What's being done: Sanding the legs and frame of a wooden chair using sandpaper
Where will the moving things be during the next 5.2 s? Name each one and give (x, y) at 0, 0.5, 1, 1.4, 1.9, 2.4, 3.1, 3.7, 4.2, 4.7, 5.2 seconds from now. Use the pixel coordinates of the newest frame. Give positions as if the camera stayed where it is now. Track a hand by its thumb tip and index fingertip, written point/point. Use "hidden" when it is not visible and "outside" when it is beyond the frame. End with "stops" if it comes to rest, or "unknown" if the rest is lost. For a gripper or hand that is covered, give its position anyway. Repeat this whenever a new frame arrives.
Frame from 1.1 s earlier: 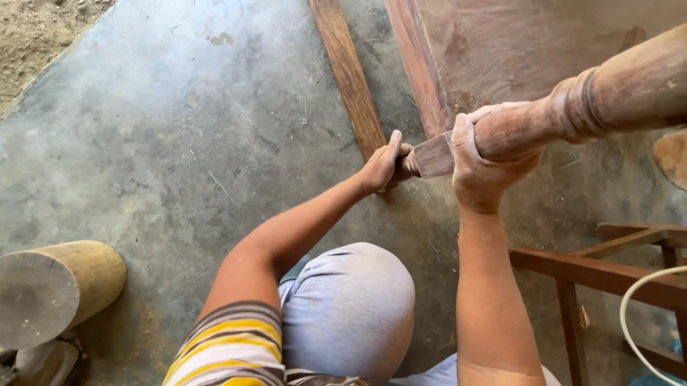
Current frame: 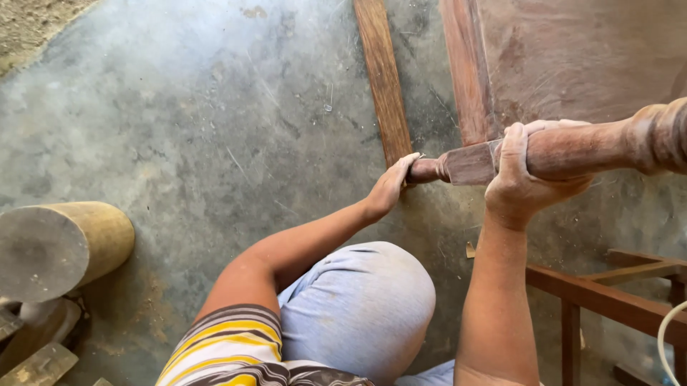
small piece of sandpaper: (408, 172) (403, 174) (412, 173) (431, 167) (404, 169) (410, 168) (409, 173) hidden hidden hidden hidden
left hand: (405, 164)/(420, 157) (400, 167)/(412, 159) (406, 178)/(408, 154) (428, 197)/(431, 159) (410, 193)/(410, 158) (407, 187)/(409, 164) (405, 182)/(407, 160) (413, 164)/(432, 154) (406, 152)/(423, 165) (439, 117)/(466, 153) (413, 162)/(434, 155)
right hand: (521, 131)/(548, 133) (521, 132)/(560, 132) (534, 126)/(564, 123) (531, 128)/(562, 122) (526, 124)/(559, 117) (528, 122)/(558, 117) (532, 127)/(566, 122) (537, 129)/(570, 132) (526, 132)/(558, 134) (513, 136)/(537, 132) (517, 137)/(552, 134)

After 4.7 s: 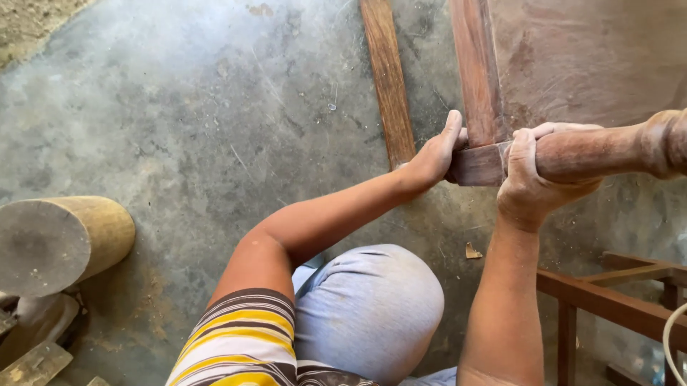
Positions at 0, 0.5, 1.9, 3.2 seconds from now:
left hand: (453, 119)/(478, 155) (424, 162)/(445, 157) (455, 154)/(440, 192) outside
right hand: (530, 138)/(555, 135) (533, 139)/(570, 137) (519, 230)/(516, 223) (440, 202)/(415, 184)

